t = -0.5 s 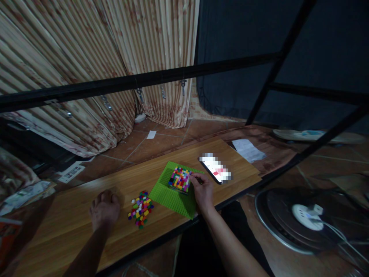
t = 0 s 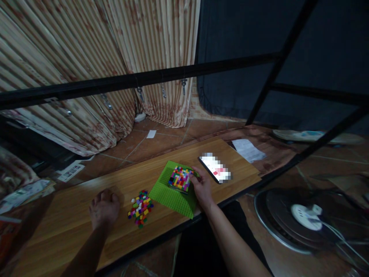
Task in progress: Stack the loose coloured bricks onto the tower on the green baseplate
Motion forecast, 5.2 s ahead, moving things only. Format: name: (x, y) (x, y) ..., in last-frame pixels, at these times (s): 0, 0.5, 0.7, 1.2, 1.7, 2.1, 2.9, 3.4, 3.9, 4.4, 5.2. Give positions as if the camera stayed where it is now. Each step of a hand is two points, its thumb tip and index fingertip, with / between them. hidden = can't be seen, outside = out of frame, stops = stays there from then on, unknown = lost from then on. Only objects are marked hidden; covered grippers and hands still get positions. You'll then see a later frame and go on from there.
right hand: (190, 175)/(191, 168) (189, 175)/(188, 170) (190, 175)/(188, 170) (191, 173)/(188, 169) (190, 172)/(187, 172) (194, 171)/(187, 173) (198, 175)/(195, 176) (152, 215)/(145, 216) (146, 212)/(143, 215) (153, 209)/(148, 212) (160, 218)/(151, 220)

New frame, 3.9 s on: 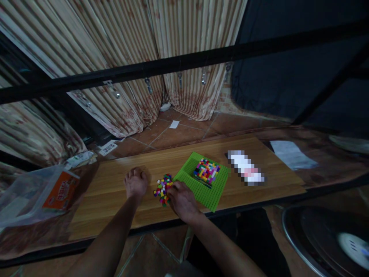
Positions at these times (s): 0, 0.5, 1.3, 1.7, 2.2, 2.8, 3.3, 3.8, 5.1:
small yellow brick: hidden hidden hidden hidden hidden hidden (182, 198) (204, 188) (217, 168)
right hand: (169, 193)/(166, 195) (177, 192)/(172, 193) (182, 202)/(174, 201) (182, 203)/(173, 201) (181, 201)/(173, 201) (184, 201)/(174, 199) (184, 199)/(179, 199) (206, 190)/(202, 188) (214, 169)/(216, 162)

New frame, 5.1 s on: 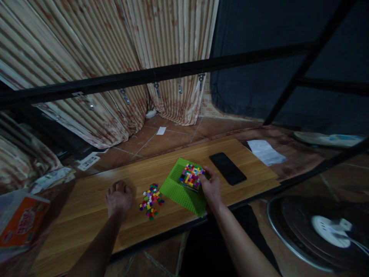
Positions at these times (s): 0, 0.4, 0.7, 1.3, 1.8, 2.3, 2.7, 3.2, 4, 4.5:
right hand: (200, 174)/(201, 167) (199, 174)/(199, 168) (200, 175)/(199, 167) (199, 168)/(197, 167) (199, 168)/(195, 168) (185, 164)/(189, 157) (171, 168)/(180, 161) (172, 170)/(180, 165) (158, 202)/(159, 204) (171, 201)/(163, 199)

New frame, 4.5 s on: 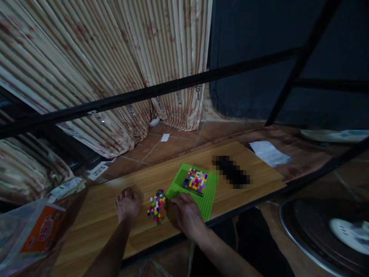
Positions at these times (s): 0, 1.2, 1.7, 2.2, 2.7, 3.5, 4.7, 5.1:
small toy brick: hidden (205, 178) (204, 176) (206, 175) (207, 177) hidden (203, 185) (202, 177)
right hand: (177, 206)/(169, 204) (205, 180)/(203, 178) (206, 178)/(204, 177) (205, 177)/(205, 174) (206, 179)/(208, 174) (189, 202)/(184, 198) (204, 187)/(201, 186) (203, 179)/(201, 178)

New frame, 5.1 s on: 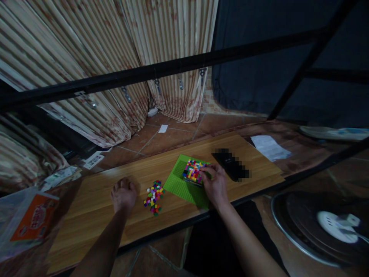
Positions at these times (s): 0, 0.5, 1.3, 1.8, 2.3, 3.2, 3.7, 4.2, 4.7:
small dark brick: hidden hidden hidden hidden hidden hidden hidden (180, 194) (206, 175)
right hand: (202, 172)/(199, 171) (200, 170)/(201, 168) (202, 171)/(203, 168) (201, 170)/(203, 167) (203, 170)/(204, 167) (161, 209)/(157, 210) (164, 205)/(161, 205) (182, 196)/(178, 195) (206, 176)/(205, 174)

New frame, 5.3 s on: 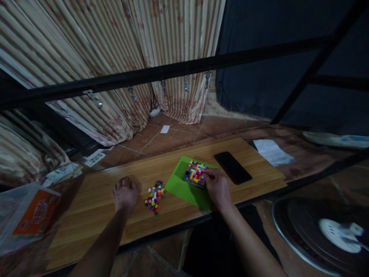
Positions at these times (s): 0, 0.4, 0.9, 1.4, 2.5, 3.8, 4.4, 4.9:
right hand: (205, 173)/(203, 173) (202, 173)/(204, 172) (206, 170)/(207, 168) (204, 170)/(208, 168) (210, 177)/(211, 176) (208, 179)/(207, 179) stops

